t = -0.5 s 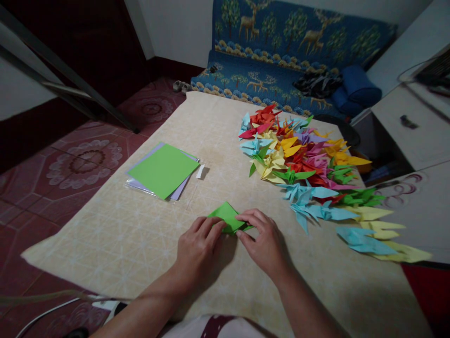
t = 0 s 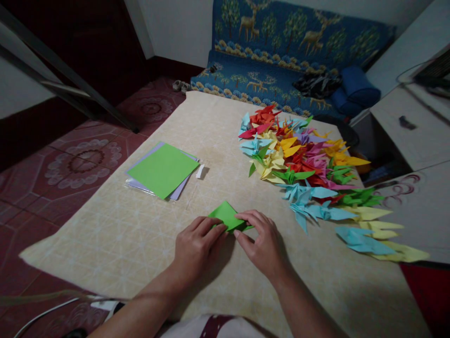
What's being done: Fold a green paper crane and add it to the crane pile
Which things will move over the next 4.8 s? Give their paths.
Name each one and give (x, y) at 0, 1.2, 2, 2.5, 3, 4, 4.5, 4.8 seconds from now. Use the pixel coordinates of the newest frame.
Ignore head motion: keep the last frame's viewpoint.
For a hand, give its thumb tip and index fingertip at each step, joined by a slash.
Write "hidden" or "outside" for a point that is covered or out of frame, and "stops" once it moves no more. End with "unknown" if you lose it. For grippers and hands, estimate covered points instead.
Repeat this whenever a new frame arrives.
partly folded green paper crane: (226, 218) (226, 219) (226, 220) (228, 221) (230, 218) (219, 240) (224, 238) (223, 237)
left hand: (222, 234)/(227, 229) (217, 226)/(218, 228) (214, 224)/(216, 224) (213, 224)/(220, 223) (223, 228)/(215, 215) (232, 229)/(220, 231) (210, 247)/(218, 246) (210, 247)/(215, 249)
right hand: (240, 232)/(235, 219) (240, 225)/(240, 228) (241, 225)/(241, 226) (239, 228)/(241, 221) (228, 231)/(229, 230) (243, 250)/(231, 239) (234, 253)/(226, 248) (235, 244)/(230, 247)

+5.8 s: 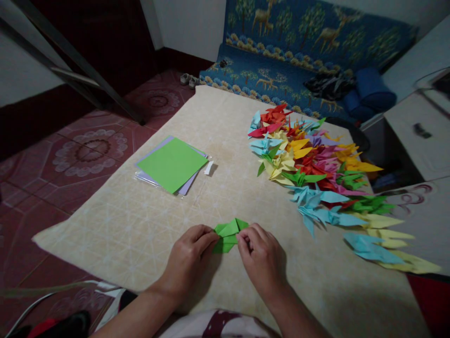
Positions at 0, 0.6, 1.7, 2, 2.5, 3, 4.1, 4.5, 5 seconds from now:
partly folded green paper crane: (229, 235) (229, 235) (233, 231) (226, 237) (228, 235) (240, 223) (238, 222) (252, 208) (247, 213)
left hand: (215, 240)/(221, 240) (216, 241)/(221, 243) (215, 240)/(223, 244) (212, 238)/(217, 242) (209, 238)/(217, 224) (233, 232)/(224, 228) (247, 202)/(239, 217) (252, 210)/(246, 213) (241, 202)/(235, 201)
right hand: (241, 235)/(242, 242) (241, 235)/(242, 243) (213, 274)/(221, 235) (221, 265)/(237, 222) (241, 245)/(250, 217) (247, 235)/(263, 210) (241, 215)/(248, 230) (255, 210)/(251, 213) (259, 210)/(259, 217)

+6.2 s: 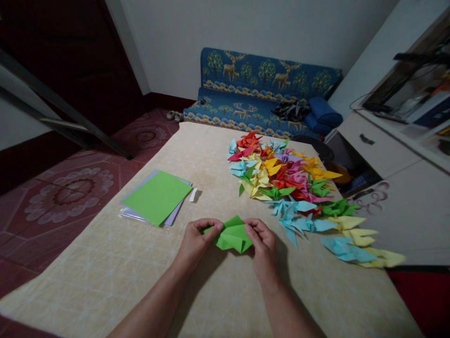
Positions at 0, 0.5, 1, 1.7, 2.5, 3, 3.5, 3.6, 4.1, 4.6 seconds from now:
partly folded green paper crane: (233, 236) (232, 233) (232, 234) (233, 226) (234, 235) (235, 249) (240, 241) (241, 241) (239, 240) (234, 235)
left hand: (225, 225)/(223, 228) (227, 228)/(224, 227) (228, 230)/(224, 228) (223, 225)/(219, 221) (225, 227)/(224, 232) (230, 236)/(227, 236) (229, 232)/(229, 222) (231, 238)/(231, 223) (233, 237)/(233, 230) (228, 230)/(225, 226)
right hand: (246, 226)/(245, 224) (242, 228)/(244, 219) (238, 231)/(245, 218) (251, 228)/(251, 223) (241, 237)/(240, 228) unknown

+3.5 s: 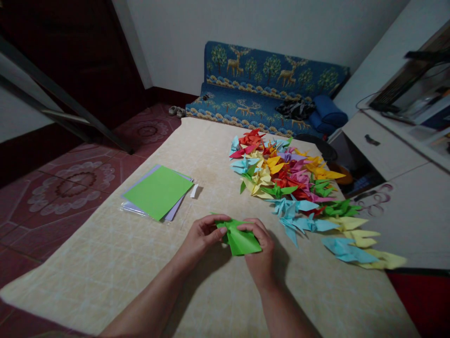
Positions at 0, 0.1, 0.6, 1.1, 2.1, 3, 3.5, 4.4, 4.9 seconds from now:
left hand: (229, 229)/(229, 220) (231, 235)/(231, 220) (233, 234)/(233, 227) (229, 227)/(226, 223) (234, 234)/(232, 226) (230, 227)/(233, 220) (233, 225)/(234, 224) (230, 227)/(232, 228) (233, 229)/(237, 224)
right hand: (245, 238)/(238, 232) (245, 238)/(240, 231) (244, 236)/(237, 230) (241, 239)/(231, 233) (242, 236)/(236, 231) (244, 237)/(237, 227) (241, 235)/(248, 215) (239, 236)/(245, 216) (242, 237)/(232, 230)

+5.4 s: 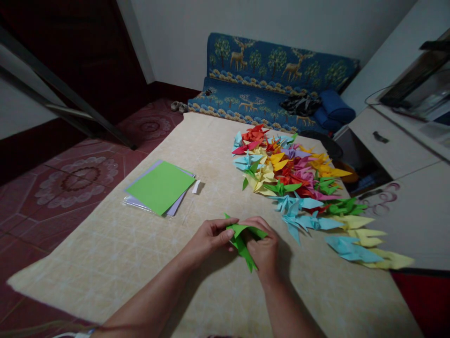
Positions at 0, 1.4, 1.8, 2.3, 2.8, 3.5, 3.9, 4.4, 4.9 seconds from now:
left hand: (236, 231)/(242, 223) (238, 234)/(244, 224) (234, 234)/(243, 221) (241, 240)/(243, 220) (239, 232)/(243, 224) (240, 234)/(246, 234) (238, 230)/(237, 244) (240, 234)/(229, 252) (240, 233)/(228, 252)
right hand: (245, 231)/(238, 228) (242, 236)/(240, 219) (242, 238)/(242, 213) (239, 238)/(242, 213) (240, 237)/(240, 217) (243, 229)/(241, 228) (242, 231)/(239, 228) (244, 227)/(243, 235) (249, 226)/(243, 229)

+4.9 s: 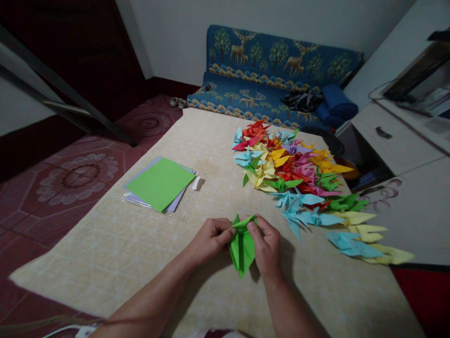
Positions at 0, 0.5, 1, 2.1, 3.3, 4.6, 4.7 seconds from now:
partly folded green paper crane: (242, 244) (243, 245) (242, 245) (243, 245) (238, 231) (226, 227) (227, 229)
left hand: (240, 229)/(229, 248) (239, 229)/(228, 248) (238, 227)/(230, 245) (240, 230)/(230, 249) (234, 220)/(233, 238) (229, 221)/(229, 218) (228, 221)/(229, 220)
right hand: (249, 222)/(243, 225) (252, 226)/(242, 221) (244, 235)/(240, 222) (241, 225)/(238, 228) (259, 217)/(247, 217) (236, 230)/(236, 223) (238, 230)/(235, 224)

